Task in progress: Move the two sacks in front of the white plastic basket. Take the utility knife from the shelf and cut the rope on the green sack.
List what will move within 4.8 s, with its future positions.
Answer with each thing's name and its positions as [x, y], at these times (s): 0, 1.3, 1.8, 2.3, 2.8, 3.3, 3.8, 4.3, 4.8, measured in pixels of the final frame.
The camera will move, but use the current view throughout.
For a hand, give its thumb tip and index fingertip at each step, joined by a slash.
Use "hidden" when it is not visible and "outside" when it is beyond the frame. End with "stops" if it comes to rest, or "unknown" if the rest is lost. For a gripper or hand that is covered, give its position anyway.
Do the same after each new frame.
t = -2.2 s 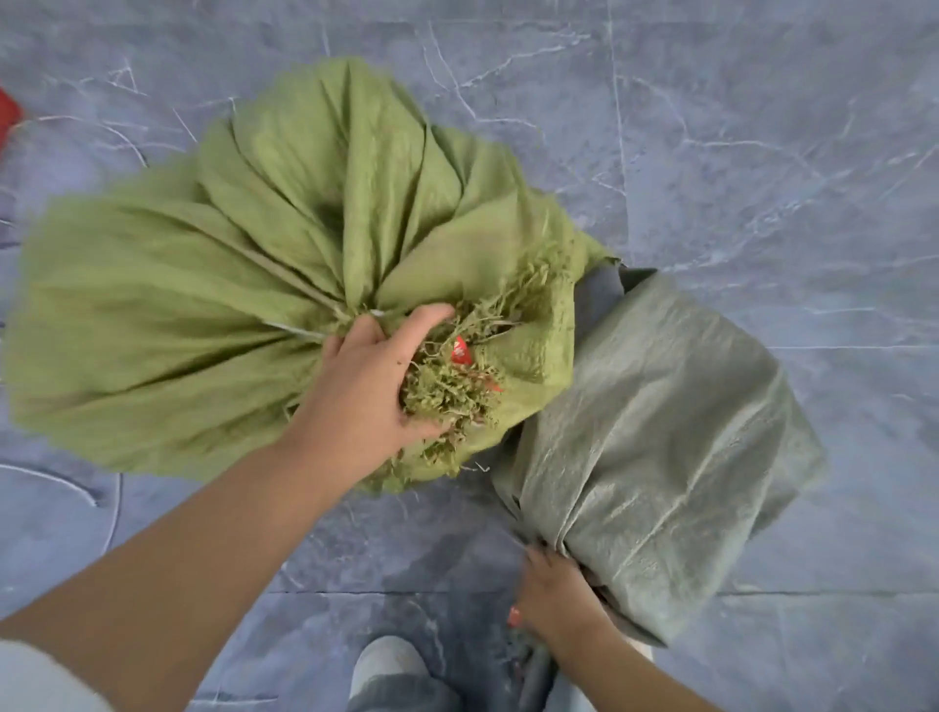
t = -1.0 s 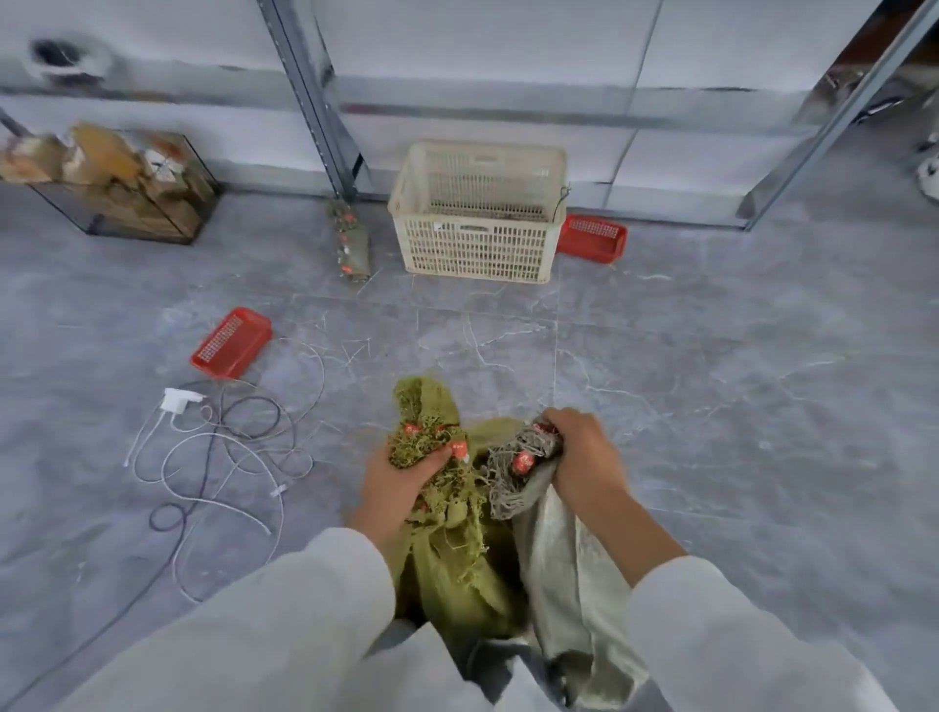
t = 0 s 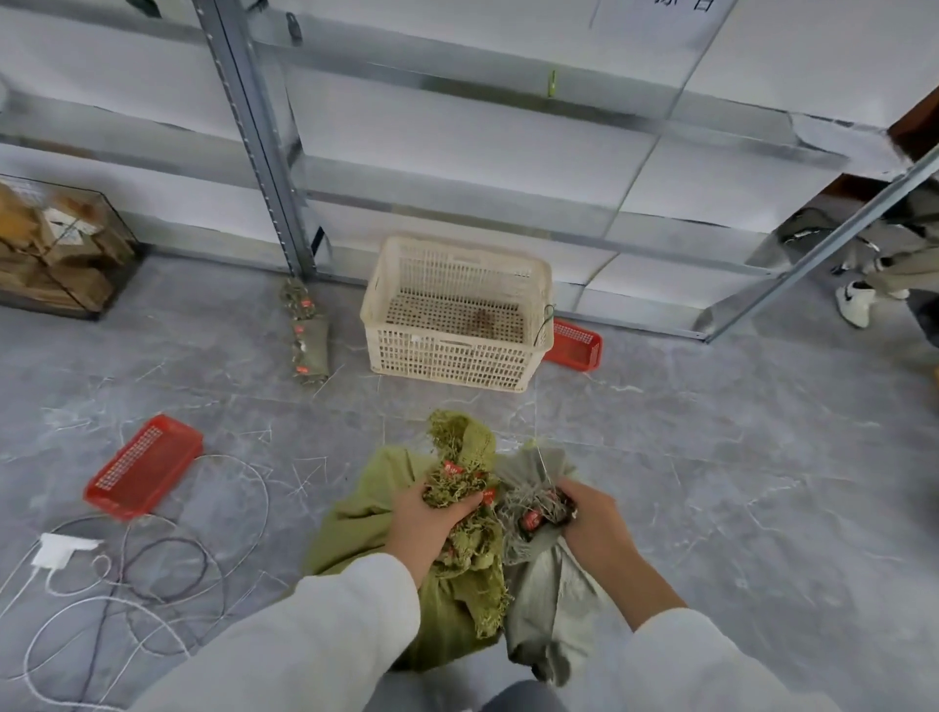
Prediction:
green woven sack: [411, 551] [423, 376] [430, 397] [440, 393] [445, 325] stops
grey woven sack: [546, 573] [506, 348] [508, 360] [524, 370] [536, 387] stops
left hand: [488, 490]/[461, 472] [472, 323]/[459, 325] [469, 340]/[442, 331] [474, 331]/[460, 323] [486, 206]/[476, 191] [504, 11]/outside [505, 5]/outside [534, 32]/[520, 7] [519, 52]/[510, 29]
right hand: [572, 523]/[542, 505] [506, 355]/[502, 342] [503, 365]/[509, 343] [522, 389]/[531, 381] [533, 218]/[537, 200] [545, 43]/[557, 25] [564, 61]/[570, 44] [577, 63]/[574, 58] [551, 78]/[547, 82]

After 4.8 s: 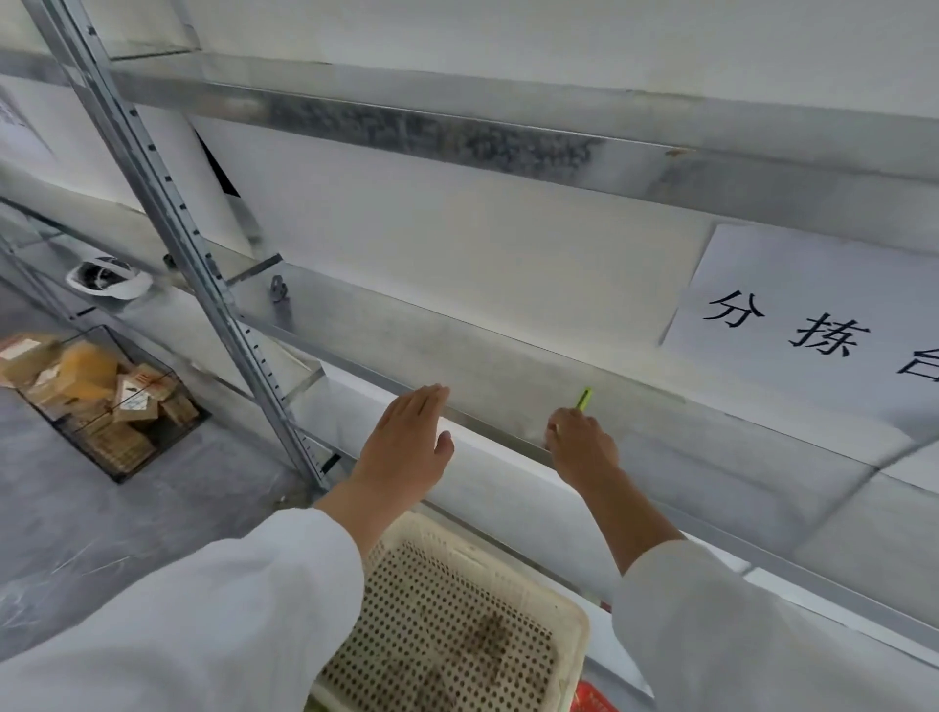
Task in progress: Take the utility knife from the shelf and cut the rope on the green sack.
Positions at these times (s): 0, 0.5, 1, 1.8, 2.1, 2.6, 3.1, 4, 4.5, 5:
green utility knife: [580, 410] [564, 450] [456, 593] outside outside outside outside outside outside outside
left hand: [447, 424]/[445, 379] [441, 456]/[440, 417] [284, 581]/[300, 525] outside outside outside outside outside outside outside
right hand: [556, 427]/[555, 424] [577, 477]/[578, 449] [443, 639]/[421, 628] outside outside outside outside outside outside outside

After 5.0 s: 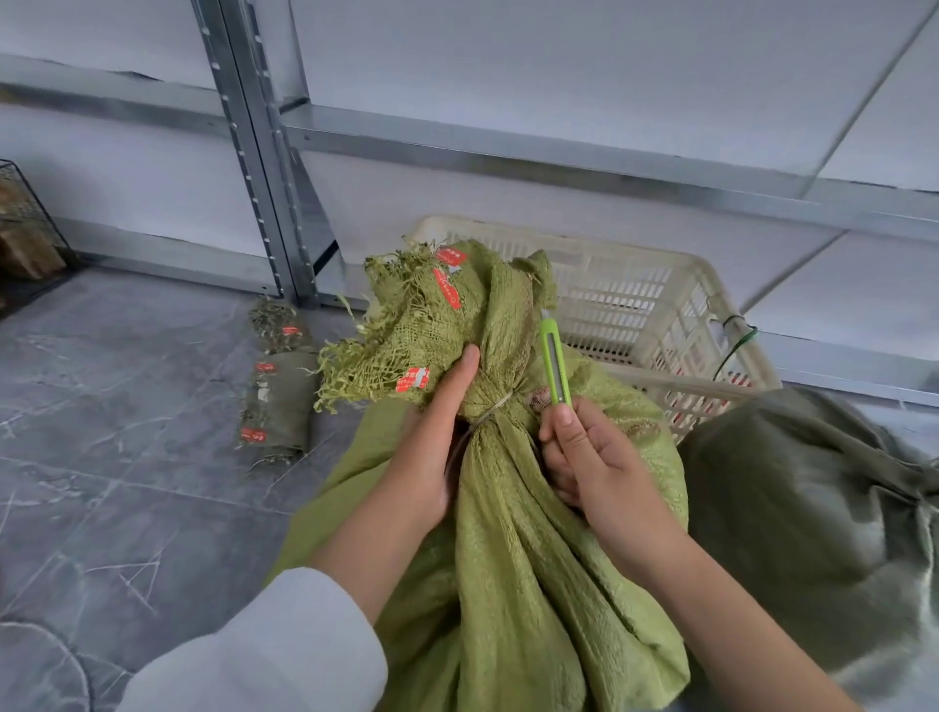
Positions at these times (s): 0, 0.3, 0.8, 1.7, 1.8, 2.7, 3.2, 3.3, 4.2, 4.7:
green woven sack: [491, 514] [493, 506] [493, 501] [500, 511] [502, 506] [501, 502] [485, 500] [488, 505] [481, 497] [487, 506]
green utility knife: [558, 382] [571, 390] [546, 451] [562, 465] [561, 461] [551, 458] [536, 467] [542, 471] [527, 466] [540, 467]
thin white tie cord: [491, 408] [492, 407] [485, 416] [503, 408] [503, 405] [509, 391] [492, 378] [497, 382] [485, 386] [502, 385]
left hand: [489, 350]/[492, 367] [487, 352]/[474, 351] [482, 352]/[465, 327] [486, 351]/[466, 336] [484, 342]/[472, 339] [482, 340]/[454, 321] [464, 326]/[463, 320] [466, 328]/[470, 332] [467, 337]/[472, 354] [488, 336]/[489, 353]
right hand: [560, 406]/[542, 439] [578, 394]/[543, 430] [554, 453]/[544, 491] [558, 458]/[576, 497] [558, 455]/[576, 496] [542, 433]/[558, 470] [515, 450]/[528, 469] [521, 455]/[534, 474] [510, 453]/[515, 472] [525, 446]/[534, 467]

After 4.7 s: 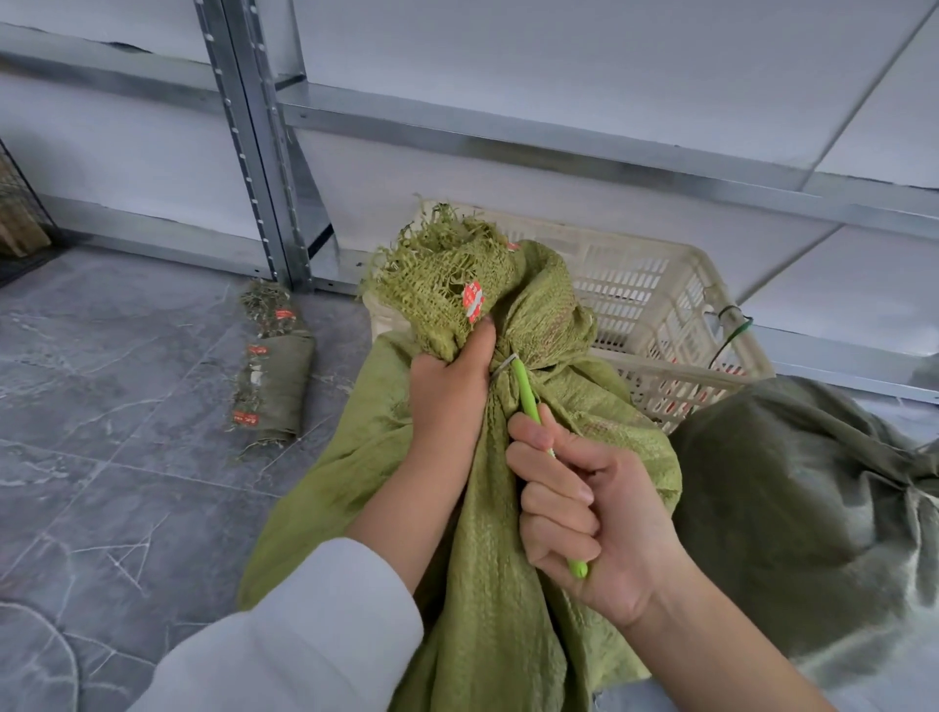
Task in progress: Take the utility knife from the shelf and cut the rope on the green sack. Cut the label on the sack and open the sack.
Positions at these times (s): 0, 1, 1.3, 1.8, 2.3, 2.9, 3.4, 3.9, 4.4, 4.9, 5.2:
green woven sack: [481, 492] [459, 498] [477, 493] [484, 513] stops
green utility knife: [541, 445] [574, 427] [568, 382] [483, 359] [448, 338] [183, 339] [138, 557] [203, 618] [191, 582] [320, 310] [507, 274]
thin white tie cord: [503, 364] [490, 368] [486, 369] [441, 436] [409, 405] [167, 390] [117, 592] [185, 664] [208, 675] hidden hidden
left hand: [490, 315]/[492, 331] [430, 328]/[416, 327] [487, 304]/[481, 304] [468, 374]/[466, 388] [404, 409]/[416, 418] [192, 393]/[202, 391] [121, 578]/[132, 589] [180, 673]/[187, 683] [180, 675]/[165, 645] [333, 400]/[336, 387] [432, 317]/[445, 329]
right hand: [527, 424]/[537, 443] [566, 393]/[581, 422] [569, 358]/[533, 388] [484, 360]/[466, 395] [448, 345]/[423, 386] [193, 346]/[170, 381] [130, 537]/[110, 567] [187, 612]/[177, 635] [188, 588]/[193, 605] [302, 277]/[280, 318] [485, 229]/[465, 274]

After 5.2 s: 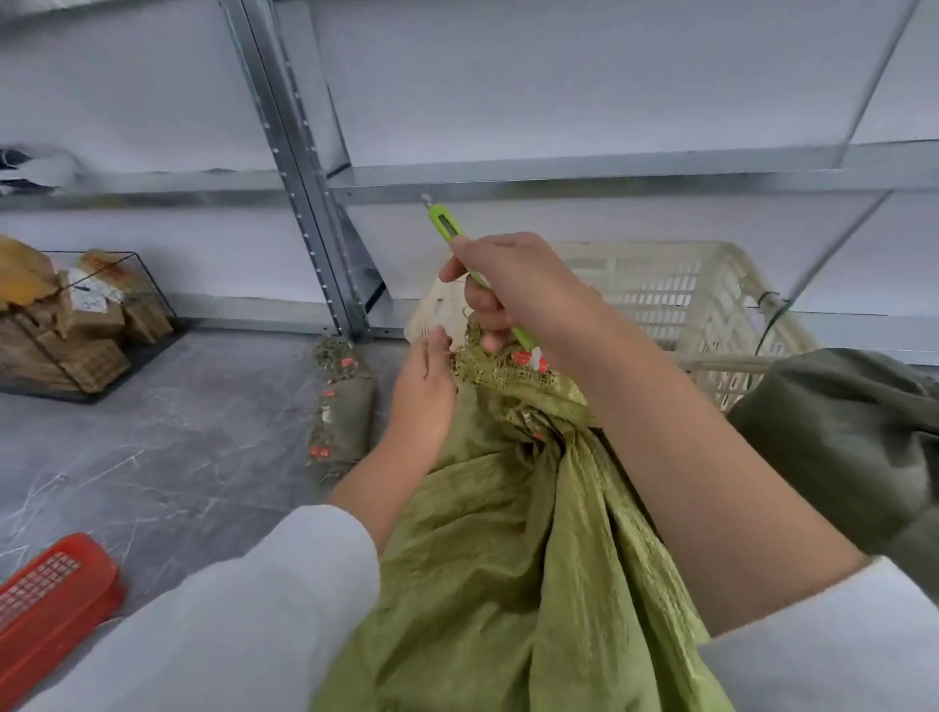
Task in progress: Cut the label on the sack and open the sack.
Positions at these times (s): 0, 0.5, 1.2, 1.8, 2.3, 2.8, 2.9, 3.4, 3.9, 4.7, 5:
green woven sack: [528, 551] [533, 516] [526, 523] [552, 528] [584, 533] [583, 534] [583, 534] [585, 533] [583, 537] [589, 542] [591, 547]
green utility knife: [480, 276] [557, 317] [559, 313] [578, 355] [582, 364] [599, 379] [602, 378] [598, 386] [600, 391] [606, 368] [620, 375]
left hand: [439, 325]/[457, 337] [464, 329]/[509, 341] [530, 388]/[482, 316] [556, 402]/[529, 351] [539, 426]/[527, 356] [557, 410]/[531, 351] [538, 419]/[529, 357] [553, 415]/[540, 353] [540, 423]/[549, 357] [584, 402]/[567, 338] [570, 399]/[557, 366]
right hand: [458, 244]/[445, 280] [546, 288]/[533, 324] [547, 295]/[531, 311] [563, 328]/[548, 352] [584, 347]/[597, 385] [594, 360]/[621, 409] [597, 357]/[623, 407] [590, 363]/[614, 416] [586, 365]/[616, 423] [601, 368]/[611, 402] [617, 374]/[621, 395]

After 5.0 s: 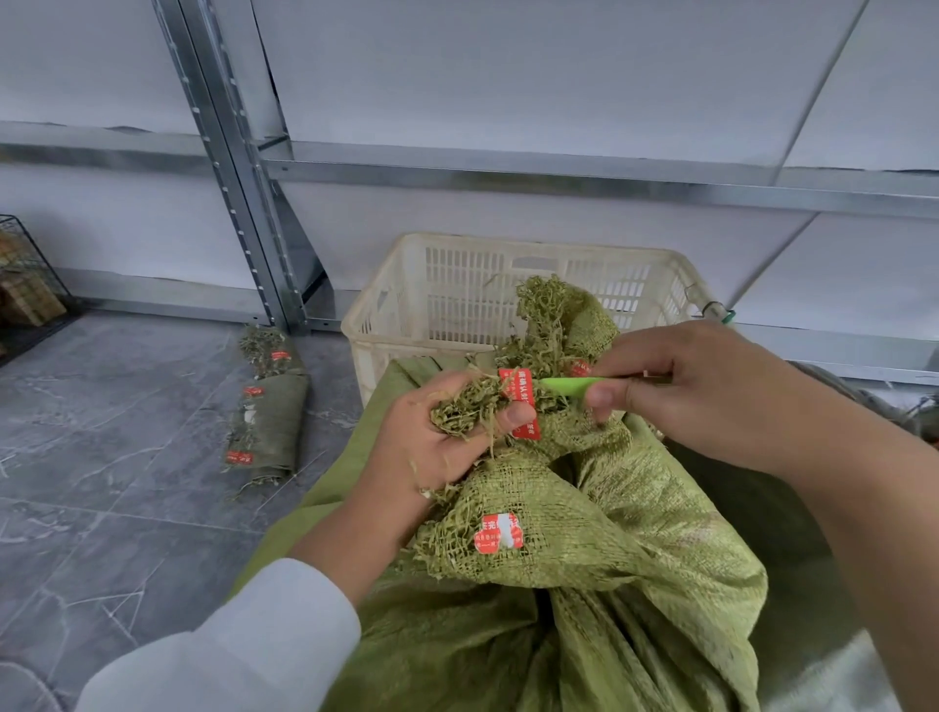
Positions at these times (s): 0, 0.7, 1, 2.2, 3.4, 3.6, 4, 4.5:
green woven sack: [536, 558] [531, 557] [529, 557] [516, 560] stops
green utility knife: [584, 386] [582, 366] [570, 359] [570, 368] [582, 379] [577, 381] [576, 385] [569, 381]
right hand: [581, 386]/[584, 410] [583, 352]/[597, 388] [572, 347]/[579, 380] [574, 344]/[595, 384] [563, 375]/[560, 382] [559, 376]/[558, 385] [557, 383]/[555, 387] [550, 374]/[551, 383]

